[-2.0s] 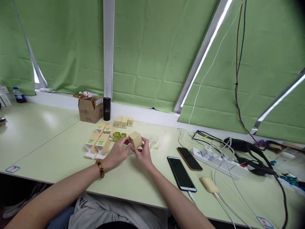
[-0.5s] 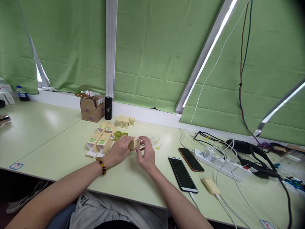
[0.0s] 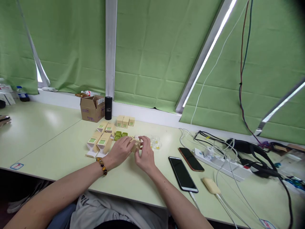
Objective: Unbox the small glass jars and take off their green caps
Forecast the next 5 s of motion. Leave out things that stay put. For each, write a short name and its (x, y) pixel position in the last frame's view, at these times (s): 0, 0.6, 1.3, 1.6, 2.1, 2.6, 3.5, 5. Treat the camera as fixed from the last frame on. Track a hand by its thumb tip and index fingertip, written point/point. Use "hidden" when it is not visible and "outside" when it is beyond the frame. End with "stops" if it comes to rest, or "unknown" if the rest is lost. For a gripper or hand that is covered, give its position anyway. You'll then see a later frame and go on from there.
small cream carton with green label: (135, 144) (136, 145) (136, 143) (135, 143) (134, 144) (134, 145) (127, 130) (136, 139)
green cap: hidden hidden hidden hidden hidden hidden (144, 142) (133, 152)
small clear jar: hidden hidden hidden hidden hidden hidden (141, 142) (132, 157)
left hand: (129, 148)/(137, 144) (131, 150)/(136, 139) (131, 148)/(137, 136) (130, 147)/(137, 136) (131, 147)/(138, 137) (132, 148)/(140, 140) (124, 136)/(124, 124) (128, 137)/(132, 132)
right hand: (137, 150)/(138, 138) (142, 148)/(144, 137) (144, 146)/(138, 138) (142, 144)/(140, 141) (139, 144)/(138, 143) (138, 144)/(138, 146) (150, 138)/(149, 140) (141, 141)/(136, 141)

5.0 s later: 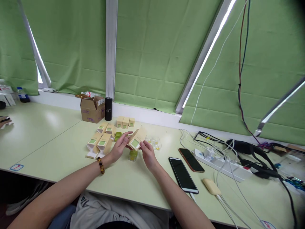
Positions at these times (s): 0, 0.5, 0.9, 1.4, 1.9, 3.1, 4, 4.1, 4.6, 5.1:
left hand: (129, 138)/(133, 132) (133, 145)/(133, 133) (132, 144)/(132, 133) (131, 145)/(132, 134) (132, 144)/(132, 134) (131, 144)/(134, 136) (131, 142)/(132, 136) (131, 141)/(133, 137) (130, 141)/(129, 132) (126, 139)/(131, 140)

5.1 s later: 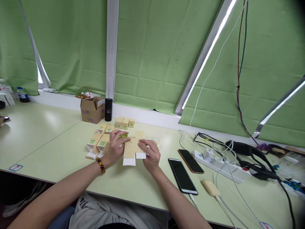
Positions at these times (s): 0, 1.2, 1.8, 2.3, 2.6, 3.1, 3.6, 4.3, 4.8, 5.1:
small cream carton with green label: (134, 146) (154, 122) (153, 131) stops
green cap: (132, 154) (132, 154) (132, 154) (132, 154) (132, 154) (132, 153) (134, 142) (137, 140) (136, 145) (135, 145)
small clear jar: (132, 158) (132, 158) (132, 158) (132, 158) (132, 158) (133, 158) (136, 147) (140, 145) (138, 147) (137, 148)
left hand: (126, 140)/(130, 140) (130, 139)/(128, 133) (132, 141)/(132, 139) (131, 142)/(132, 138) (130, 144)/(133, 139) (132, 160)/(136, 150) (135, 144)/(134, 139) (134, 146)/(135, 139) stops
right hand: (143, 147)/(138, 144) (156, 124)/(158, 124) (158, 131)/(159, 132) (157, 132)/(159, 132) (158, 130)/(160, 130) (150, 137)/(150, 132) (140, 143)/(133, 146) (136, 147)/(143, 140) (136, 151)/(141, 141) (133, 150)/(137, 140)

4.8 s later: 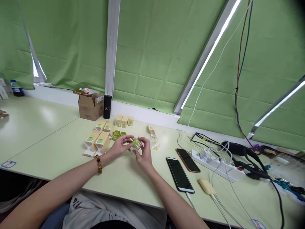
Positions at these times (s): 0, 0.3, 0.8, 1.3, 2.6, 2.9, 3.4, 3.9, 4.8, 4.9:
green cap: (136, 144) (135, 144) (132, 143) (126, 138) (126, 138) (127, 139) (127, 139) (127, 139) (135, 146) (136, 145)
small clear jar: (137, 145) (136, 146) (136, 144) (142, 141) (157, 145) (155, 149) (155, 150) (155, 151) stops
small white rounded container: hidden hidden hidden (130, 139) (130, 139) (131, 140) (131, 141) (132, 141) (135, 142) (136, 141)
left hand: (135, 145)/(135, 138) (133, 145)/(134, 137) (131, 140)/(129, 142) (126, 133)/(123, 136) (127, 134)/(124, 137) (128, 134)/(124, 137) (128, 134)/(124, 137) (129, 137)/(126, 138) (137, 149)/(139, 147) (134, 147)/(136, 143)
right hand: (134, 150)/(140, 139) (132, 148)/(135, 139) (132, 149)/(135, 140) (140, 145)/(145, 137) (156, 149)/(159, 142) (155, 153)/(158, 149) (153, 155)/(159, 148) (144, 144)/(147, 137) (134, 147)/(137, 140) (135, 146)/(138, 139)

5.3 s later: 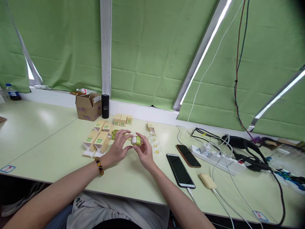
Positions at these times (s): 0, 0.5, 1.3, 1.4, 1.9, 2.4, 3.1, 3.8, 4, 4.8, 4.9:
green cap: (138, 141) (135, 140) (138, 138) (137, 138) (136, 140) (136, 141) (133, 141) (124, 169) (129, 161) (137, 144) (136, 142)
left hand: (130, 144)/(134, 137) (131, 144)/(134, 137) (134, 142)/(139, 138) (134, 142)/(138, 137) (133, 144)/(138, 138) (133, 145)/(139, 139) (133, 142)/(134, 136) (125, 138)/(129, 139) (126, 137)/(129, 137) (135, 148)/(138, 139) (134, 147)/(137, 138)
right hand: (134, 144)/(136, 134) (134, 142)/(136, 137) (138, 140)/(137, 135) (137, 140)/(136, 135) (136, 142)/(134, 136) (135, 143)/(134, 137) (138, 140)/(135, 137) (117, 175)/(120, 164) (121, 163)/(125, 161) (143, 137)/(137, 139) (143, 138)/(136, 138)

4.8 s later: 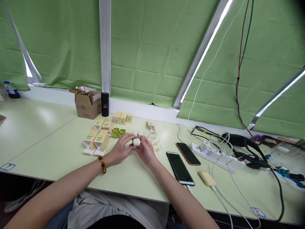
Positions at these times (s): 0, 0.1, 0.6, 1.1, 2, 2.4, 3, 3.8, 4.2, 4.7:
green cap: (137, 142) (136, 140) (138, 138) (137, 138) (133, 141) (133, 139) (129, 132) (128, 132) (129, 132) (132, 134)
small white rounded container: (136, 142) (136, 140) (137, 141) (137, 142) (136, 140) (138, 138) (146, 135) (142, 142) stops
left hand: (135, 146)/(138, 137) (134, 145)/(137, 136) (133, 145)/(134, 134) (135, 140)/(137, 136) (134, 138)/(135, 136) (136, 143)/(136, 135) (130, 136)/(128, 128) (130, 136)/(128, 128) (130, 136)/(128, 128) (133, 139)/(130, 130)
right hand: (143, 135)/(137, 137) (143, 136)/(136, 136) (135, 143)/(137, 134) (137, 145)/(136, 136) (136, 143)/(134, 137) (137, 140)/(136, 137) (148, 133)/(148, 133) (143, 144)/(141, 140) (142, 144)/(141, 141) (141, 141)/(140, 137)

